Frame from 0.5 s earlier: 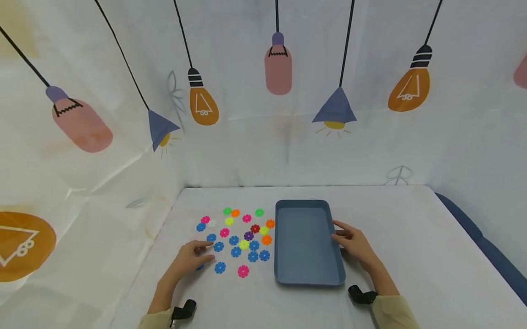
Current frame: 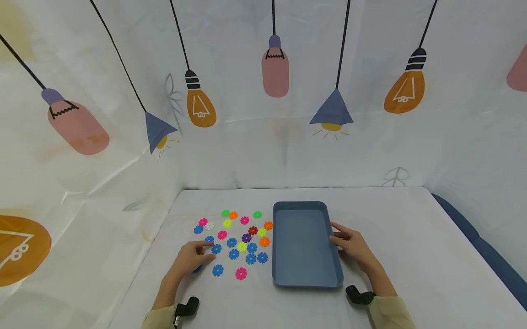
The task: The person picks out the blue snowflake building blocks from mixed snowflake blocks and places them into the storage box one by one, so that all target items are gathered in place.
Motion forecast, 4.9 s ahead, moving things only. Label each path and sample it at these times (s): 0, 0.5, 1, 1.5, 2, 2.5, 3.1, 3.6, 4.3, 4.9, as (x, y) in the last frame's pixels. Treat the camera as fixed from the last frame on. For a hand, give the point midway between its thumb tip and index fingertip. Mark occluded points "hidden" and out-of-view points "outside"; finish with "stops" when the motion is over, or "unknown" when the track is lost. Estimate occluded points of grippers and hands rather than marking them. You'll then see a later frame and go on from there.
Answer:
blue snowflake block: (217, 249) (217, 249) (217, 248) (220, 250) (230, 243) (246, 238) (257, 235) (267, 229) (284, 223) (301, 216)
left hand: (213, 254) (214, 254) (213, 254) (217, 253) (226, 245) (242, 237) (254, 234) (265, 228) (282, 221) (300, 215)

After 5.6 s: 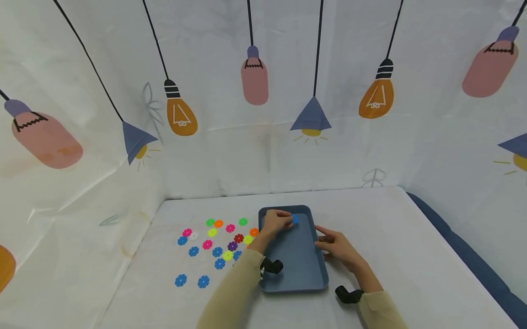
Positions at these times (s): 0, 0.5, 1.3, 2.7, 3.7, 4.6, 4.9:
left hand: (293, 219) (296, 221) (299, 220) (292, 213) (244, 223) (185, 265) (176, 274)

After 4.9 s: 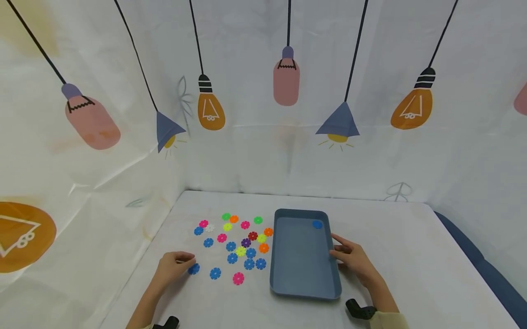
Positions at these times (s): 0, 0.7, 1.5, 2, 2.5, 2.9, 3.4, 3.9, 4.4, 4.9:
blue snowflake block: (194, 269) (194, 268) (193, 264) (204, 254) (222, 240) (237, 235) (264, 227) (283, 224) (298, 224) (308, 225)
left hand: (192, 264) (196, 272) (195, 269) (206, 258) (223, 242) (238, 235) (264, 227) (282, 224) (297, 222) (306, 224)

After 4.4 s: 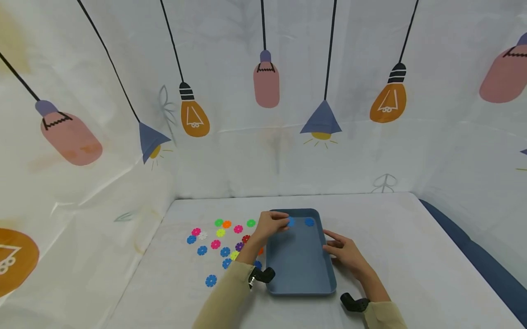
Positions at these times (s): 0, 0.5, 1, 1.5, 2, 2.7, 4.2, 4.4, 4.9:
blue snowflake block: (290, 222) (299, 222) (306, 224) (310, 228) (312, 230) stops
left hand: (289, 220) (298, 222) (306, 226) (310, 230) (312, 232) (313, 232) (311, 231) (311, 229) (300, 226)

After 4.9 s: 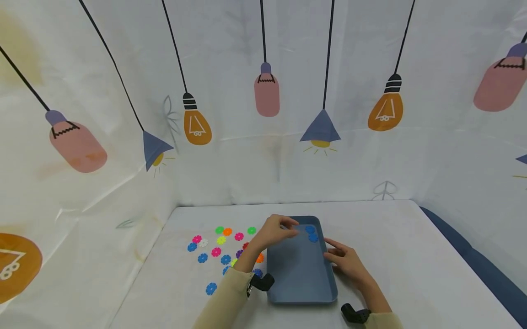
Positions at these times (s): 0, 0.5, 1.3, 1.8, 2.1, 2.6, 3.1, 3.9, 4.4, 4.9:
blue snowflake block: (212, 289) (212, 289) (212, 289) (212, 289) (212, 289) (212, 289) (211, 287) (227, 272) (244, 255) (257, 249)
left hand: (300, 232) (268, 240) (231, 264) (223, 270) (217, 273) (211, 288) (210, 292) (225, 273) (243, 256) (256, 249)

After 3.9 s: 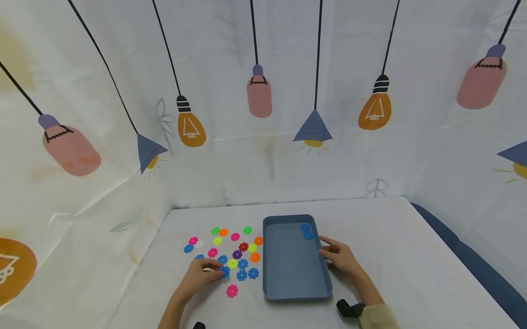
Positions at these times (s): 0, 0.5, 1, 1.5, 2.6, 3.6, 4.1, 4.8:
blue snowflake block: (225, 271) (241, 254) (254, 248) (266, 244) (295, 240) (307, 238) (309, 241) (310, 244)
left hand: (222, 273) (240, 256) (253, 248) (266, 244) (295, 240) (307, 237) (309, 243) (311, 245)

